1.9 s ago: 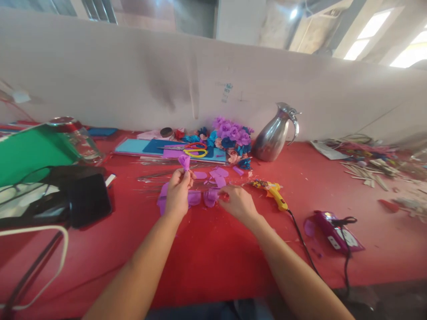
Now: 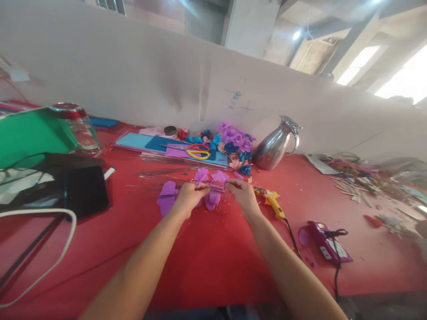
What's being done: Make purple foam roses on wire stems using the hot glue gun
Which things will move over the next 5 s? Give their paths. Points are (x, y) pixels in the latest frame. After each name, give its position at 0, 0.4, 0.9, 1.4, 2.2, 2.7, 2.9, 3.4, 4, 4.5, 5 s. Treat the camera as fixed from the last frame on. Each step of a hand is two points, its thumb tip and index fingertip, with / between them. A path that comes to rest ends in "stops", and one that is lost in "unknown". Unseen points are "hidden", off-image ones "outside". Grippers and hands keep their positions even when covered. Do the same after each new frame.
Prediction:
purple foam rose on wire stem: (202, 175) (206, 177) (215, 185) (223, 194) (230, 202) (231, 204) (232, 203) (232, 204) (227, 194) (220, 190) (216, 175)
yellow hot glue gun: (271, 199) (271, 199) (271, 199) (280, 192) (263, 222) (262, 219) (262, 218) (262, 214) (273, 191) (276, 194) (276, 194)
purple foam petal: (216, 188) (222, 184) (233, 216) (233, 216) (233, 216) (233, 216) (233, 216) (233, 216) (233, 216) (231, 201) (237, 180)
left hand: (214, 189)/(213, 188) (223, 192)/(219, 192) (227, 203)/(223, 201) (226, 211)/(226, 210) (223, 216)/(221, 216) (223, 217)/(220, 216) (225, 216)/(220, 216) (224, 216)/(220, 216) (226, 208)/(223, 204) (221, 200)/(220, 188) (219, 188)/(216, 187)
right hand: (225, 185)/(224, 184) (222, 196)/(221, 193) (257, 197)/(257, 196) (270, 201)/(272, 201) (261, 235)/(265, 236) (261, 232)/(263, 233) (260, 230)/(265, 234) (260, 227)/(262, 227) (267, 194)/(268, 202) (234, 197)/(230, 193) (237, 179)/(231, 179)

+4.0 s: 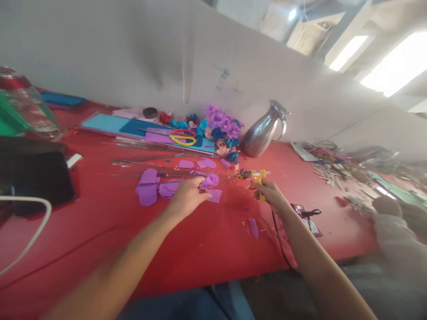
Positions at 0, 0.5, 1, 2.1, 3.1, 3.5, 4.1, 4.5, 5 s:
purple foam rose on wire stem: (211, 181) (204, 178) (199, 162) (197, 164) (201, 168) (202, 167) (201, 167) (201, 166) (206, 166)
purple foam petal: (215, 196) (212, 188) (219, 166) (230, 158) (222, 161) (222, 159) (211, 162) hidden hidden
left hand: (210, 195)/(207, 192) (205, 188)/(204, 176) (202, 175)/(200, 175) (206, 175)/(203, 177) (205, 178)/(205, 181) (205, 178)/(204, 180) (204, 176)/(204, 175) stops
right hand: (252, 181)/(253, 188) (218, 184)/(214, 181) (221, 166)/(216, 166) (222, 163)/(219, 163) (215, 169)/(210, 167) (215, 170)/(211, 168) (205, 176)/(202, 173) (203, 176)/(203, 171) (200, 178)/(202, 173)

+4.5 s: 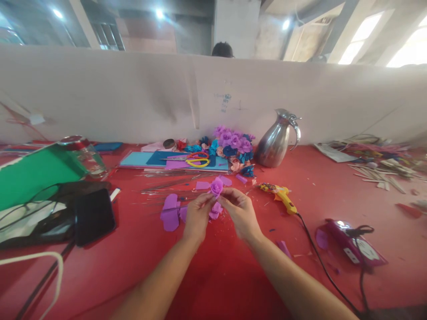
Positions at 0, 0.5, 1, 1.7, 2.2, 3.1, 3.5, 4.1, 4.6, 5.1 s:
purple foam rose on wire stem: (216, 188) (220, 186) (222, 188) (226, 192) (227, 194) (224, 190) (214, 188) (216, 184) (218, 184) (220, 184)
right hand: (218, 198)/(218, 193) (215, 200)/(217, 195) (215, 200)/(218, 192) (217, 201)/(220, 194) (216, 205)/(217, 194) (217, 205)/(217, 198) (218, 202)/(216, 194) (220, 196)/(221, 193) (220, 198)/(220, 200) (218, 204)/(212, 202)

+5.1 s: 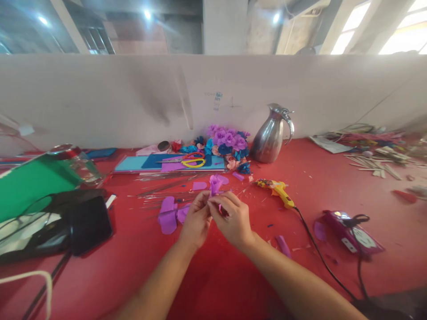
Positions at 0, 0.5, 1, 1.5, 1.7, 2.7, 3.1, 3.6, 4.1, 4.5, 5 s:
purple foam rose on wire stem: (215, 184) (208, 184) (212, 185) (212, 184) (212, 184) (206, 187) (205, 181) (214, 187) (222, 193) stops
yellow hot glue gun: (279, 189) (279, 189) (279, 189) (279, 189) (279, 189) (279, 189) (279, 189) (280, 189) (288, 183) (262, 198) (252, 202)
left hand: (219, 203)/(212, 196) (214, 198)/(207, 196) (217, 199)/(213, 199) (216, 198)/(213, 196) (216, 199)/(213, 196) (211, 197)/(209, 194) (209, 194)/(205, 196) (215, 202)/(211, 201) (218, 205)/(217, 204) stops
right hand: (213, 204)/(208, 203) (213, 205)/(210, 205) (218, 197)/(216, 199) (218, 199)/(215, 201) (218, 198)/(215, 201) (216, 207)/(207, 193) (247, 184)/(240, 179) (279, 193)/(283, 199) (280, 194)/(281, 193) (257, 211)/(260, 215) (249, 214)/(251, 213)

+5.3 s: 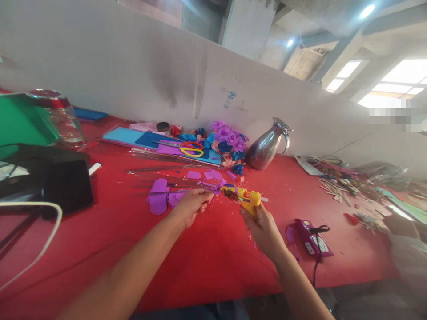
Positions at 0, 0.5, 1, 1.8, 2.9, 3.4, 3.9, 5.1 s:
purple foam rose on wire stem: (220, 187) (219, 184) (215, 174) (216, 176) (216, 178) (214, 177) (215, 180) (216, 182)
yellow hot glue gun: (248, 199) (251, 203) (262, 200) (277, 196) stops
left hand: (216, 196)/(213, 197) (216, 193)/(213, 194) (214, 188)/(211, 188) (218, 189)/(213, 191) (217, 187)/(215, 185) (217, 188)/(215, 185) (219, 191)/(219, 188) (217, 192)/(218, 188)

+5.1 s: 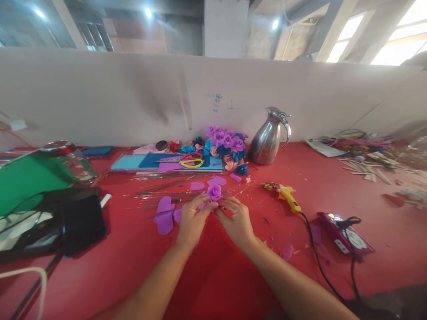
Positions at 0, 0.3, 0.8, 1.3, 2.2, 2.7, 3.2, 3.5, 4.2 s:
purple foam rose on wire stem: (214, 192) (215, 190) (214, 188) (226, 194) (213, 187) (216, 188) stops
yellow hot glue gun: (286, 194) (286, 194) (286, 194) (286, 194) (285, 192) (253, 195) (248, 199) (248, 199) (251, 199)
left hand: (218, 203)/(218, 198) (219, 203)/(220, 197) (217, 199)/(216, 202) (226, 207)/(225, 207) (212, 203)/(209, 200) (212, 201)/(211, 202) stops
right hand: (216, 207)/(209, 208) (216, 206)/(210, 209) (220, 201)/(218, 198) (218, 202)/(217, 203) (282, 198)/(287, 201) (252, 208)/(257, 210) (247, 210)/(247, 201) (247, 211)/(247, 204) (250, 212)/(251, 203)

